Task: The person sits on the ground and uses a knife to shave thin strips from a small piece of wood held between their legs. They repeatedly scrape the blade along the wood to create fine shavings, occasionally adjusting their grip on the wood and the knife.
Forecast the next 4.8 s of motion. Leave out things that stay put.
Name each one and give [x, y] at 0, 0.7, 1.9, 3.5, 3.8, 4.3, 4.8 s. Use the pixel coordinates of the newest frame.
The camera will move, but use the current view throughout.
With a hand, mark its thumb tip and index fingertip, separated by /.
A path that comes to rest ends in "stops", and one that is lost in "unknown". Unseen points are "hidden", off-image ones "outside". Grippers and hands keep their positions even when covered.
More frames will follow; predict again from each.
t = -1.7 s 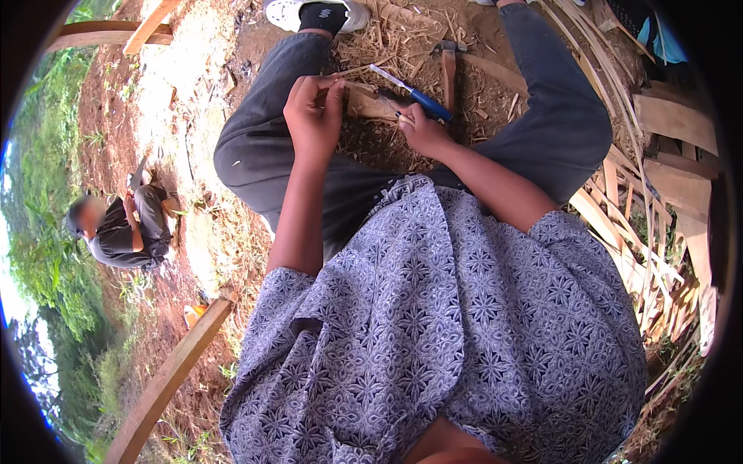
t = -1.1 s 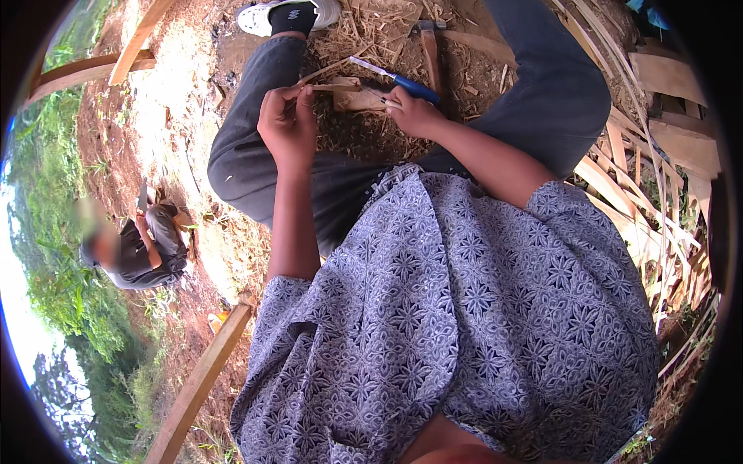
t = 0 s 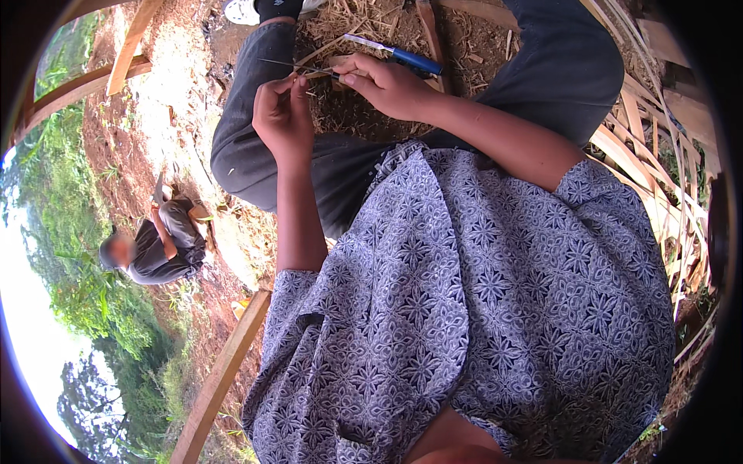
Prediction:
small knife with wooden handle: [330, 72] [363, 65] [341, 54] [361, 74] [343, 45] [339, 30] [343, 59]
left hand: [298, 80]/[296, 81] [297, 80]/[291, 79] [303, 70]/[298, 74] stops
right hand: [349, 82]/[347, 73] [370, 65]/[364, 56] [355, 68]/[345, 56] [366, 76]/[361, 67] [356, 67]/[348, 50] [351, 46]/[341, 34] [354, 69]/[346, 56]

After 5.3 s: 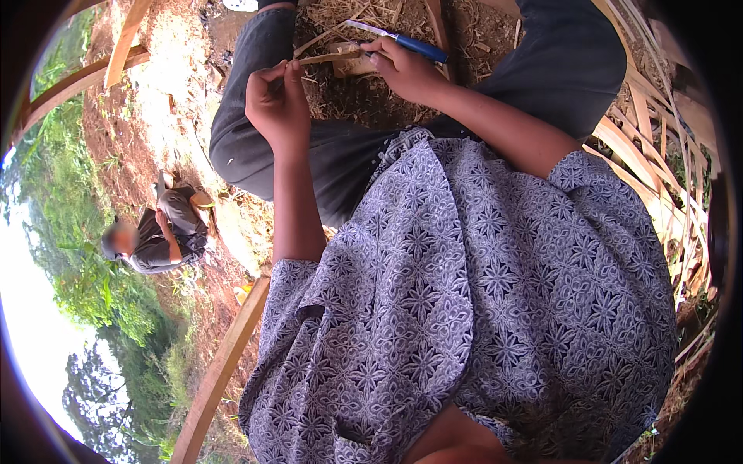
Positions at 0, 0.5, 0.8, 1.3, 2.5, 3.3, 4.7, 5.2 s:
small knife with wooden handle: [367, 53] [383, 65] [349, 19] [340, 37] [385, 63] [384, 71] [378, 61] [377, 58]
thin wooden stick: [324, 58] [338, 54] [335, 59] [331, 61] [325, 60] [328, 67] [339, 62] [338, 52]
left hand: [292, 65]/[287, 67] [321, 58]/[312, 62] [318, 70]/[309, 74] [316, 69]/[307, 74] [307, 77]/[301, 81] [303, 72]/[297, 73] [322, 54]/[315, 56] [317, 46]/[310, 51]
right hand: [371, 58]/[365, 49] [385, 71]/[381, 63] [356, 36]/[344, 19] [356, 53]/[340, 36] [386, 68]/[387, 56] [385, 75]/[383, 68] [379, 68]/[377, 55] [372, 65]/[372, 49]

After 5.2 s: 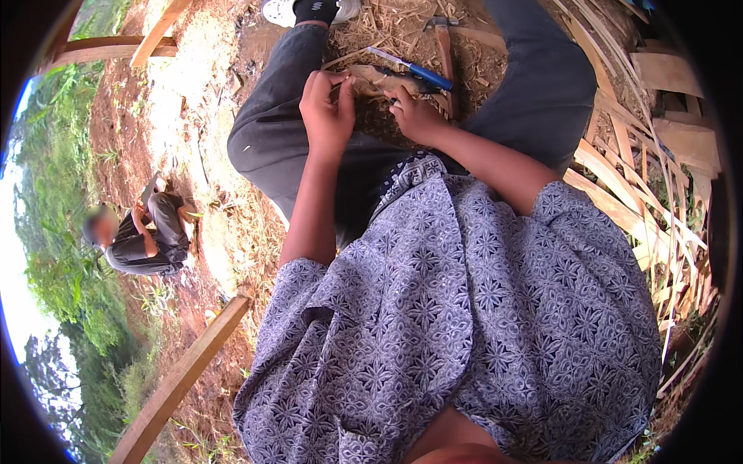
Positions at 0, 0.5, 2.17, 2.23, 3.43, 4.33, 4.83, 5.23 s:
small knife with wooden handle: [392, 101] [355, 59] [375, 89] [380, 84] [378, 87] [382, 103] [383, 105] [369, 69]
thin wooden stick: [365, 85] [343, 88] [339, 76] [350, 74] [348, 82] [343, 86] [350, 85] [351, 88]
left hand: [348, 76]/[341, 79] [323, 88]/[318, 93] [328, 78]/[330, 72] [330, 76]/[333, 70] [328, 81]/[331, 76] [324, 83]/[328, 77] [325, 85]/[330, 79] [329, 92]/[333, 85]
right hand: [387, 107]/[389, 93] [358, 74]/[353, 50] [381, 93]/[371, 78] [381, 91]/[373, 74] [380, 90]/[373, 73] [382, 110]/[376, 95] [379, 112]/[374, 98] [376, 89]/[369, 74]

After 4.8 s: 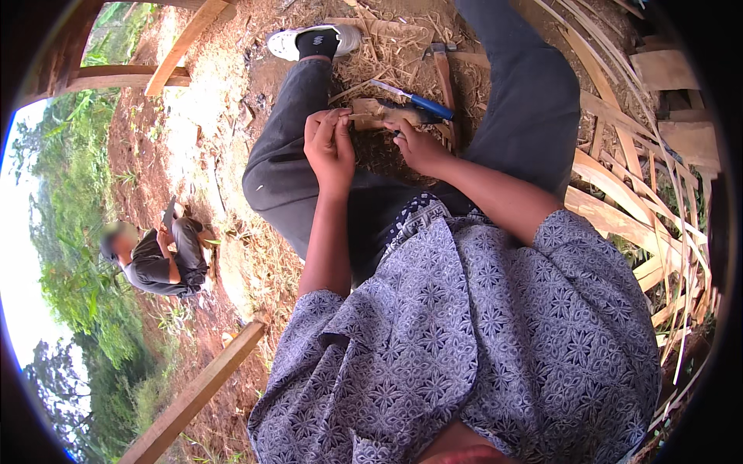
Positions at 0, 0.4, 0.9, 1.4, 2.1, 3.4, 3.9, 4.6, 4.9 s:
small knife with wooden handle: [397, 132] [381, 98] [384, 112] [395, 134] [403, 136] [394, 110] [401, 127] [403, 110] [413, 138]
thin wooden stick: [362, 115] [364, 118] [368, 118] [374, 124] stops
left hand: [339, 115]/[343, 110] [343, 122]/[346, 115] [348, 125]/[352, 118] [354, 127]/[358, 120] [349, 122]/[353, 117] stops
right hand: [394, 139]/[388, 125] [388, 117]/[381, 102] [386, 132]/[379, 116] [392, 140]/[386, 124] [399, 142]/[394, 127] [399, 127]/[392, 104] [401, 130]/[394, 116] [407, 119]/[401, 106] [413, 143]/[408, 128]

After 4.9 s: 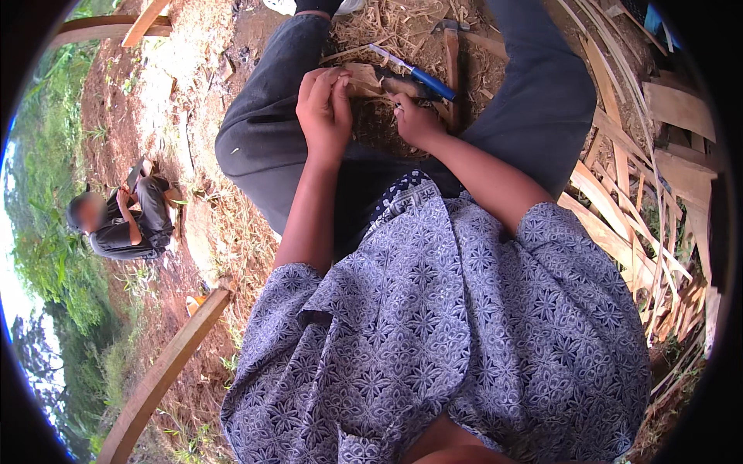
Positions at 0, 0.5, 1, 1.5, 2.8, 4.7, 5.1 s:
small knife with wooden handle: [397, 106] [387, 59] [403, 99] [400, 101] [394, 84] [415, 88] [413, 107]
thin wooden stick: [363, 86] [361, 83] [364, 84] [362, 85] [361, 87] [353, 84] [353, 97]
left hand: [339, 76]/[345, 72] [337, 77]/[343, 72] [342, 75]/[347, 71] [337, 74]/[342, 70] [338, 85]/[346, 79] [326, 82]/[333, 80] [307, 108]/[318, 103]
right hand: [397, 110]/[393, 95] [389, 79]/[383, 57] [403, 104]/[400, 85] [402, 109]/[392, 88] [399, 92]/[391, 65] [427, 96]/[407, 74] [415, 113]/[408, 101]

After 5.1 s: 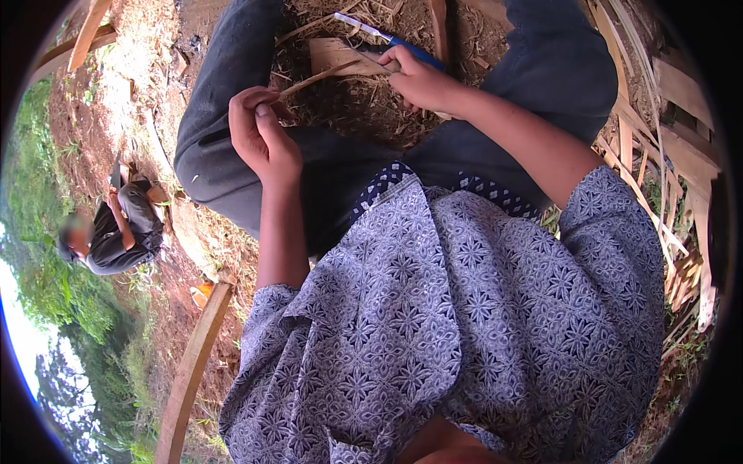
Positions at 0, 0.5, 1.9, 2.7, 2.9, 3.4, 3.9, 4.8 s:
small knife with wooden handle: [387, 71] [379, 86] [362, 57] [377, 56] [369, 58] [366, 41] [367, 66] [364, 60]
thin wooden stick: [313, 79] [335, 101] [348, 92] [349, 88] [344, 91] [349, 88] [341, 90] [344, 93]
left hand: [262, 102]/[274, 94] [320, 137]/[315, 121] [344, 121]/[341, 133] stops
right hand: [390, 78]/[381, 65] [380, 87]/[369, 74] [360, 59]/[366, 55] [373, 56]/[381, 53] [370, 57]/[379, 55] [369, 47]/[377, 39] [369, 64]/[377, 61] [368, 58]/[378, 56]

